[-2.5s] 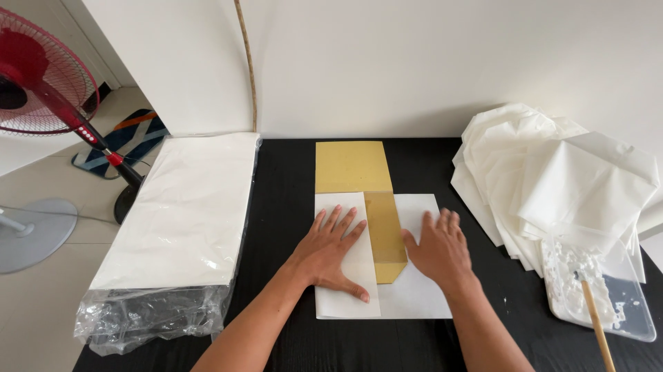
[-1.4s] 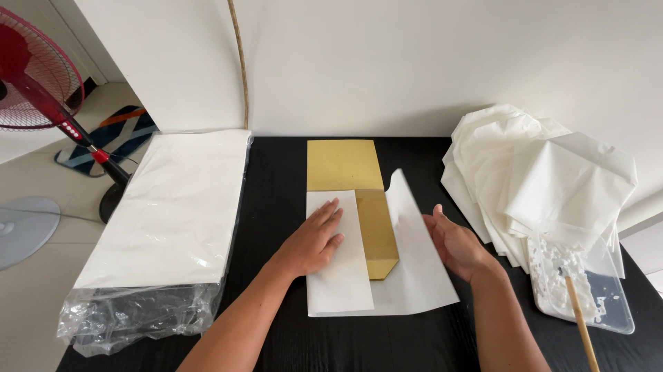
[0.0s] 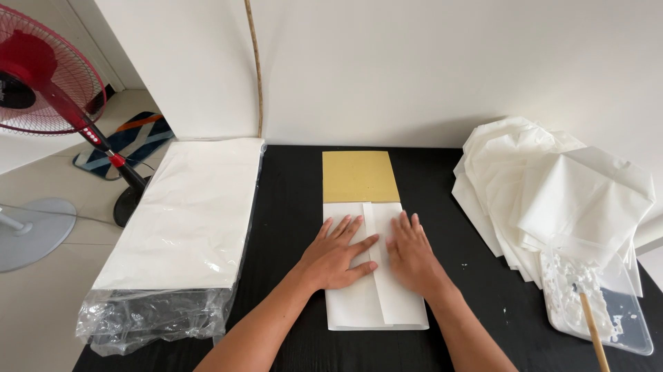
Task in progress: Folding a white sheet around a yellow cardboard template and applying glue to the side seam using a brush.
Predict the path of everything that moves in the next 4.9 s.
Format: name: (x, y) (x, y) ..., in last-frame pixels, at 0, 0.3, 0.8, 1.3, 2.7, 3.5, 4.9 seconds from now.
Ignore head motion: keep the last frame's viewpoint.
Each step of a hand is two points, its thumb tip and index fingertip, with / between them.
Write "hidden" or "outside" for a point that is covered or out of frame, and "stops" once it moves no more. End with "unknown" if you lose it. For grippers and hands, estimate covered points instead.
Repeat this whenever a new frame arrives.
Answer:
wooden-handled glue brush: (595, 336) (595, 336) (595, 336) (595, 336) (595, 336) hidden outside
left hand: (378, 263)/(376, 237) (367, 240)/(368, 222) (374, 233)/(376, 213) (374, 231)/(375, 208) (376, 211)/(375, 207) (423, 213)/(427, 200) (421, 207)/(425, 203)
right hand: (386, 238)/(391, 221) (378, 244)/(389, 224) (374, 249)/(387, 222) (371, 329)/(399, 279) (420, 320)/(424, 324) unknown

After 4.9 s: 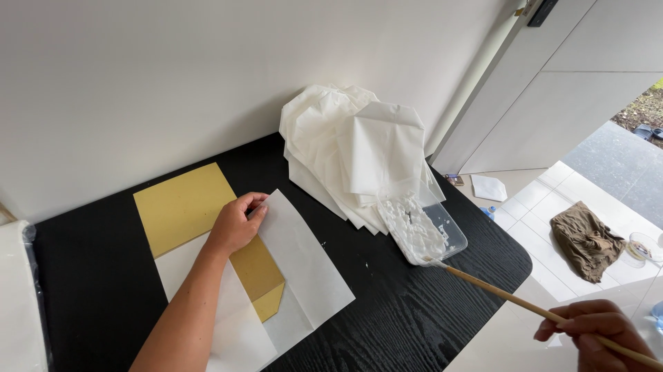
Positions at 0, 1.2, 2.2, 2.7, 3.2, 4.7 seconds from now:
wooden-handled glue brush: (539, 311) (442, 204) (360, 191) (362, 189) (355, 190) (359, 194)
right hand: (581, 332)/(565, 332) (487, 210)/(477, 207) (368, 180)/(369, 181) (369, 179)/(371, 179) (365, 182)/(365, 181) (363, 184)/(363, 183)

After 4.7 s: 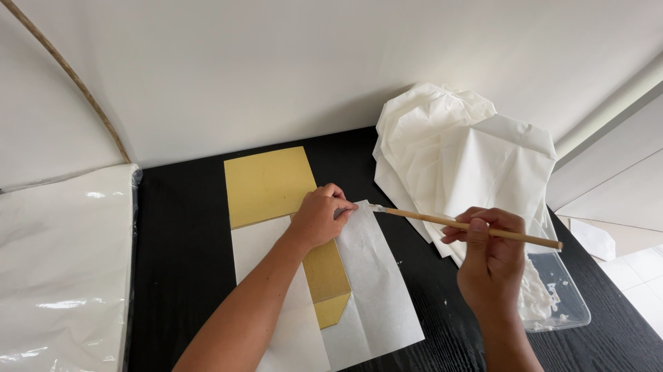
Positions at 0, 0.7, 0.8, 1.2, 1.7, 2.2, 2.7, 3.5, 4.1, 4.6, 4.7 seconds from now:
wooden-handled glue brush: (464, 226) (466, 232) (473, 233) (472, 236) (477, 240) (480, 241) (495, 237) (499, 239) (500, 241) (500, 235) (496, 235)
left hand: (350, 211)/(357, 207) (350, 210)/(357, 207) (350, 210)/(357, 208) (349, 210)/(357, 207) (350, 210)/(357, 208) (365, 237)/(357, 209) stops
right hand: (479, 220)/(477, 217) (477, 221)/(474, 220) (484, 222)/(480, 221) (483, 224)/(479, 222) (487, 225)/(481, 224) (490, 225)/(483, 224) (513, 217)/(509, 231) (517, 217)/(512, 234) (521, 219)/(516, 233) (533, 221)/(509, 229) (530, 220)/(508, 229)

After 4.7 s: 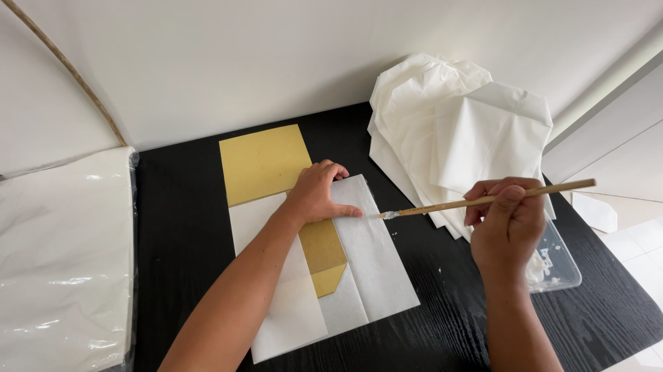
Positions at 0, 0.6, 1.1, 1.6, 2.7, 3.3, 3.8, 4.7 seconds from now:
wooden-handled glue brush: (486, 199) (486, 203) (485, 207) (493, 208) (487, 221) outside outside (549, 301)
right hand: (519, 182)/(497, 194) (525, 187)/(494, 195) (528, 188)/(495, 198) (523, 185)/(500, 203) (505, 186)/(489, 214) outside outside (601, 293)/(574, 298)

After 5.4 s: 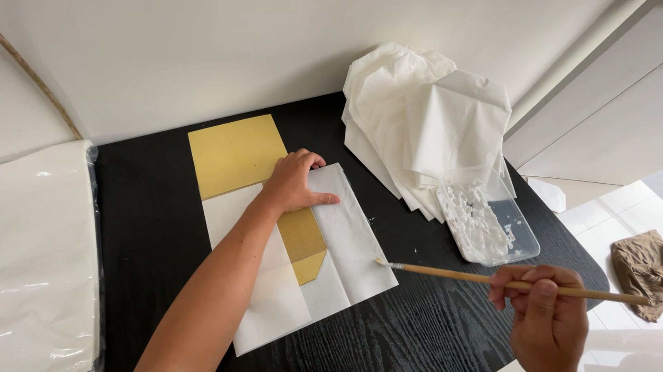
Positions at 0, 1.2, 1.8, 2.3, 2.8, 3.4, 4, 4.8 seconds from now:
wooden-handled glue brush: (512, 283) (529, 300) (508, 282) (479, 231) (407, 174) (406, 181) (445, 238) (539, 334)
right hand: (546, 280)/(530, 284) (576, 302)/(558, 305) (535, 281)/(518, 286) (501, 229)/(488, 232) (419, 170)/(408, 176) (417, 179)/(405, 186) (459, 242)/(448, 244) (586, 349)/(558, 342)

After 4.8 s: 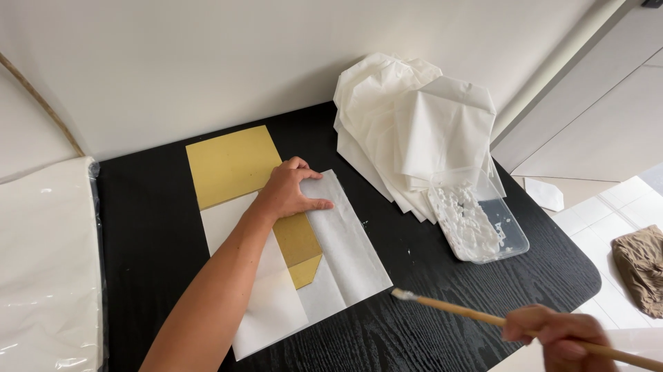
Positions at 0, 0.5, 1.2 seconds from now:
wooden-handled glue brush: (528, 330) (523, 266) (506, 273)
left hand: (332, 207)/(320, 175) (329, 184)/(316, 167) (329, 159)/(321, 168)
right hand: (570, 342)/(544, 336) (532, 279)/(530, 269) (469, 351)/(488, 342)

